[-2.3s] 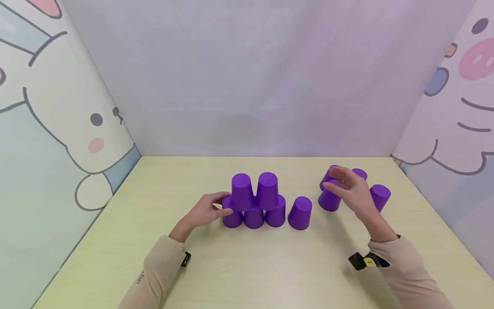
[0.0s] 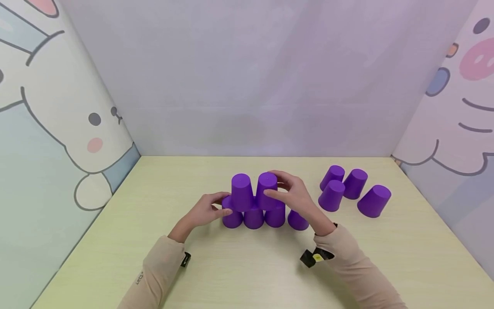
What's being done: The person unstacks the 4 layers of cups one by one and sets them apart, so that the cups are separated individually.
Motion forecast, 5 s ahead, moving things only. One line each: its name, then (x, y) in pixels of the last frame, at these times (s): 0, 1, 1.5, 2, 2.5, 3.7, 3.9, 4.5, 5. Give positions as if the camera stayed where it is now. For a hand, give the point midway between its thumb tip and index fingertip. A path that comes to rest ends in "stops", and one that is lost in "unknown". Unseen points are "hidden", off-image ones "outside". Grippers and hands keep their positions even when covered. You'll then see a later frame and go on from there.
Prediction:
purple plastic cup: (267, 191) (283, 189) (299, 192) (318, 195) (334, 201) (357, 201) stops
right hand: (266, 183) (286, 182) (303, 184) (324, 187) (342, 193) (364, 193) (363, 191) (364, 192) (368, 184)

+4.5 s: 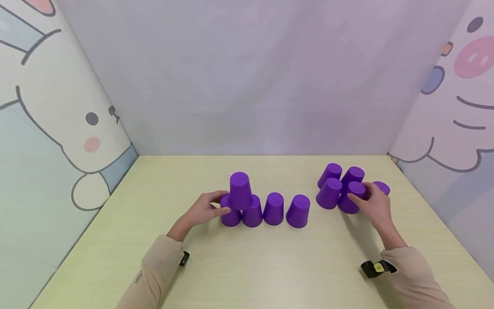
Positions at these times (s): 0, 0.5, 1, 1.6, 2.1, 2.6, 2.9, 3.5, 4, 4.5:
right hand: (361, 189) (365, 182) (349, 182) (324, 180) (304, 179) (282, 185) (269, 189) (248, 189) (240, 189) (246, 191)

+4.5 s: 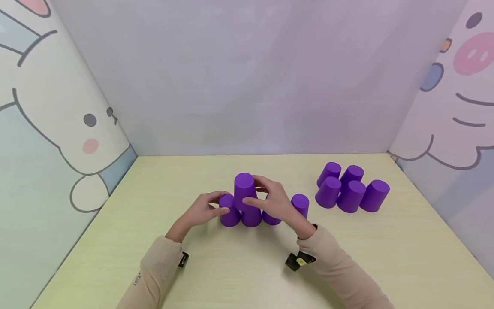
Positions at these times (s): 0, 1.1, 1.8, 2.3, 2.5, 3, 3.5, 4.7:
purple plastic cup: (245, 191) (282, 194) (308, 195) (328, 195) (332, 197) (333, 205) (332, 210) (332, 214)
right hand: (244, 191) (286, 194) (314, 197) (336, 196) (341, 197) (341, 205) (339, 207) (319, 197)

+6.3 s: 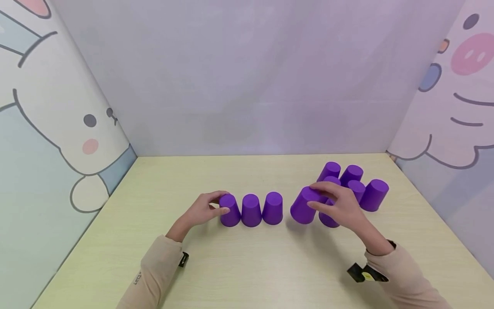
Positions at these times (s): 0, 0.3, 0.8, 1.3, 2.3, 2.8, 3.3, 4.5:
purple plastic cup: (305, 205) (312, 202) (330, 194) (346, 192) (372, 200) (362, 212) (359, 215) (359, 217)
right hand: (312, 198) (321, 194) (340, 187) (358, 184) (384, 191) (371, 204) (367, 207) (335, 190)

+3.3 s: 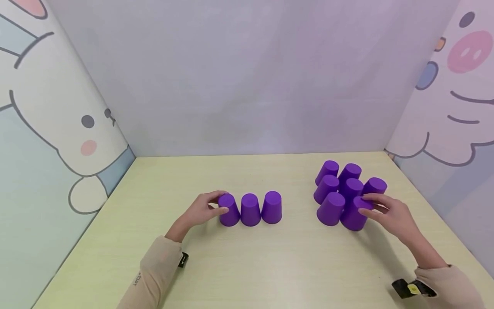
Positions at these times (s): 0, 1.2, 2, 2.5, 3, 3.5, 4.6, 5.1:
purple plastic cup: (272, 207) (272, 207) (272, 207) (272, 207) (272, 207) (276, 204) (299, 196) (315, 193)
right hand: (365, 205) (334, 189) (292, 194) (277, 201) (273, 202) (278, 199) (308, 190) (325, 188)

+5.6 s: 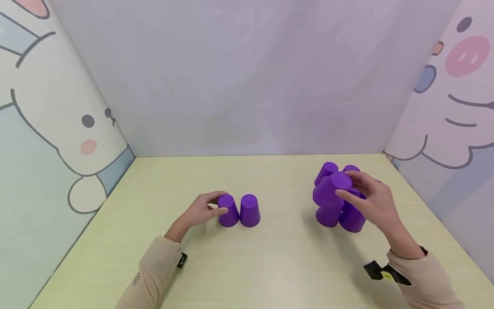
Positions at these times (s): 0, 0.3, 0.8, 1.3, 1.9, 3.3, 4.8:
purple plastic cup: (332, 190) (345, 188) (364, 186) (382, 188) (392, 199) (381, 213) (381, 213)
right hand: (345, 185) (357, 184) (378, 183) (398, 183) (406, 195) (396, 202) (309, 186)

